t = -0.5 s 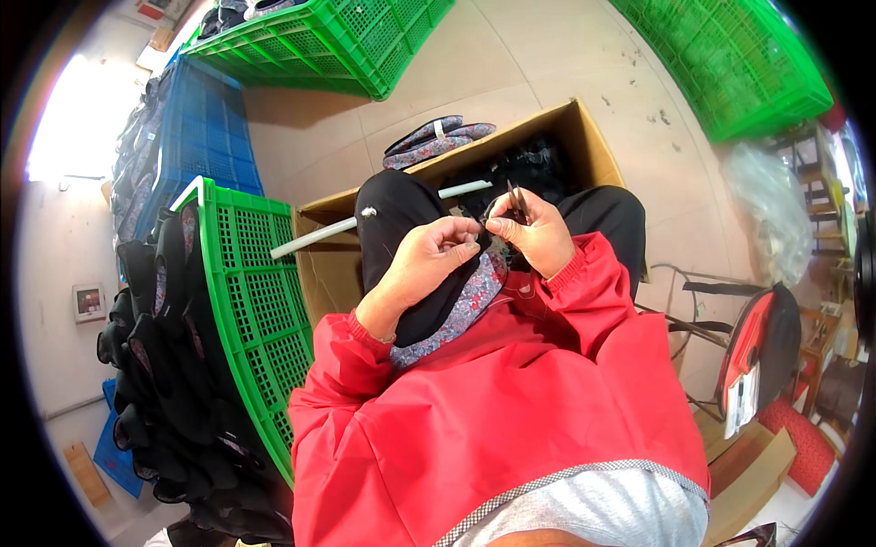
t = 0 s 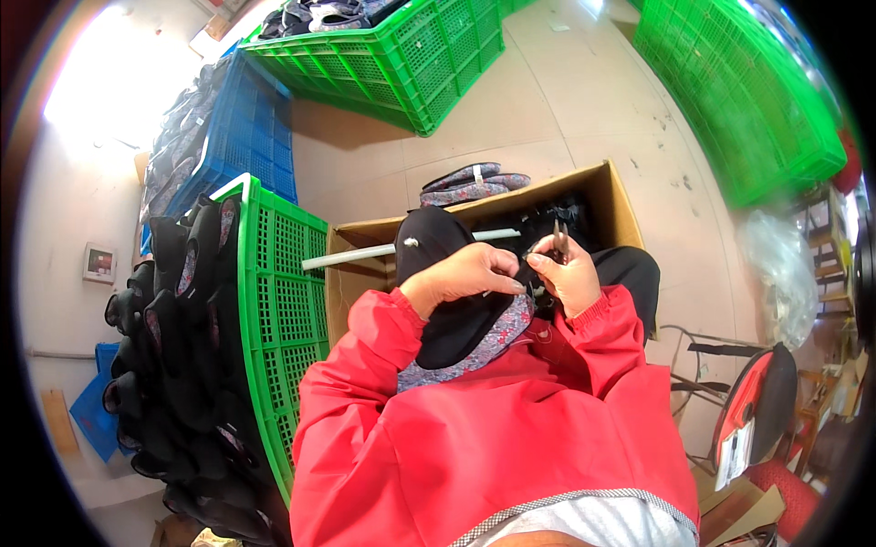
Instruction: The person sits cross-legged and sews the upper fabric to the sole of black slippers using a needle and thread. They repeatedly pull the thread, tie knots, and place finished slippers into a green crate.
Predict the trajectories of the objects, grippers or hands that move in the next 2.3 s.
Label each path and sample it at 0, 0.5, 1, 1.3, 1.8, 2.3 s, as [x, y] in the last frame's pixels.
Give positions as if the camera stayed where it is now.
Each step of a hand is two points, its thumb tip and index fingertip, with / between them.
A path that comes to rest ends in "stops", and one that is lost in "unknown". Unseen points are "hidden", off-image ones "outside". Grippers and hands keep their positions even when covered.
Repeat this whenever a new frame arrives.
small thread snips: [560, 242] [580, 250] [527, 281] [522, 277] stops
left hand: [518, 291]/[501, 288] [513, 266]/[513, 274] [506, 258]/[510, 264] [510, 259]/[512, 263] stops
right hand: [531, 258]/[539, 254] [571, 248]/[556, 253] [523, 290]/[526, 296] [518, 283]/[519, 290] stops

